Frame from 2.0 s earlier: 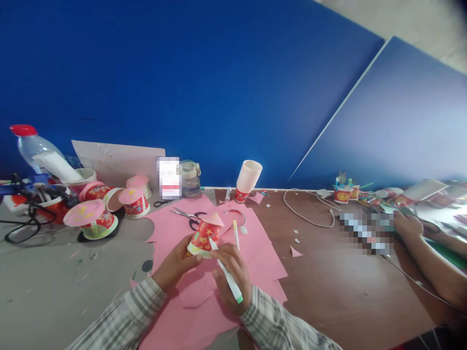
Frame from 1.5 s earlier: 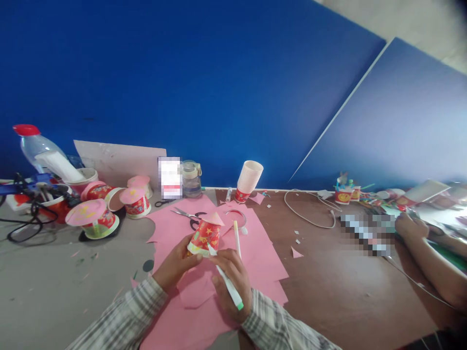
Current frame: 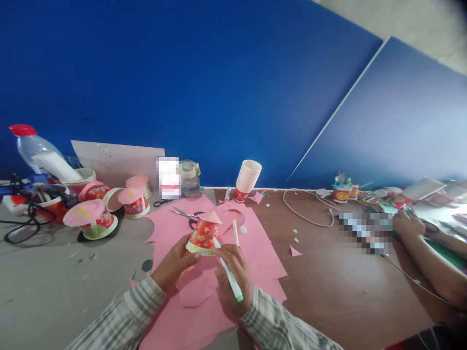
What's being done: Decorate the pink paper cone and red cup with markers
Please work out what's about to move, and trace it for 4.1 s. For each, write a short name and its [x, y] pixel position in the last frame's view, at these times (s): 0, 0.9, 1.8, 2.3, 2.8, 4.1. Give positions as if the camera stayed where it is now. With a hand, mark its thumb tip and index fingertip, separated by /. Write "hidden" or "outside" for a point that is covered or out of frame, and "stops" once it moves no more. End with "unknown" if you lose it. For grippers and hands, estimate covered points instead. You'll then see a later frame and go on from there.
white marker with green end: [228, 271] [240, 255] [245, 248] [244, 235] [246, 235] [240, 237]
pale yellow marker cap: [234, 225] [234, 225] [234, 225] [234, 225] [235, 222] [226, 235]
right hand: [217, 267]/[214, 252] [231, 255]/[231, 240] [235, 248]/[238, 231] [233, 239]/[238, 221] [242, 238]/[238, 225] [232, 240]/[232, 225]

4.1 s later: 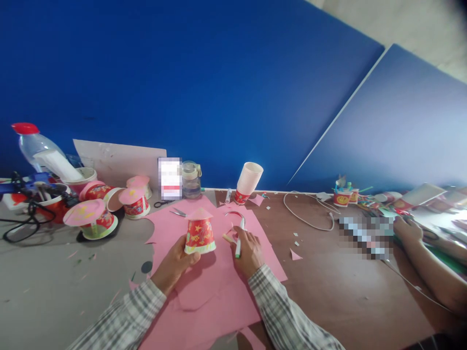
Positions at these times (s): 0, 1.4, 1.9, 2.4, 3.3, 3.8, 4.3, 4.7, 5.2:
red paper cup with pink cone top: [200, 231] [200, 232] [199, 231] [199, 230] [186, 223] [194, 227] [201, 233] stops
white marker with green end: [240, 239] [238, 242] [248, 239] [244, 237] [227, 277] [226, 269] [226, 262] [225, 264] [222, 272]
white marker with yellow end: [235, 242] hidden [239, 232] [238, 232] [219, 279] [225, 276] [230, 274] [226, 274] [217, 278]
pale yellow marker cap: [227, 237] [230, 235] [227, 248] stops
left hand: [201, 252]/[200, 236] [200, 253]/[199, 235] [201, 254]/[199, 234] [198, 252]/[198, 233] [176, 231]/[192, 229] [181, 236]/[194, 236] [191, 247]/[208, 246] stops
right hand: [232, 242]/[233, 227] [234, 245]/[230, 229] [238, 238]/[246, 219] [238, 237]/[238, 221] [226, 281]/[206, 262] unknown

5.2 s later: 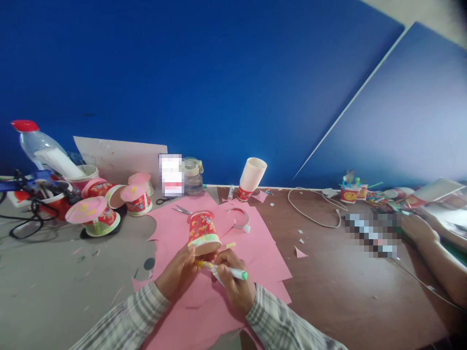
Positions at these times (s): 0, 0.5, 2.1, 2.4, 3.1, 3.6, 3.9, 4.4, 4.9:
red paper cup with pink cone top: [203, 231] [205, 233] [194, 226] [195, 226] [200, 228] [201, 230] stops
white marker with green end: [225, 270] [226, 272] [212, 247] [214, 246] [213, 246] [217, 243] [222, 241] stops
white marker with yellow end: [219, 278] [216, 277] hidden hidden [244, 278] [229, 280] [231, 276] [231, 272] [230, 271]
left hand: [193, 245]/[211, 244] [196, 249]/[215, 247] [198, 245]/[196, 229] [201, 246]/[197, 228] [204, 248]/[201, 231] [205, 251]/[203, 234] stops

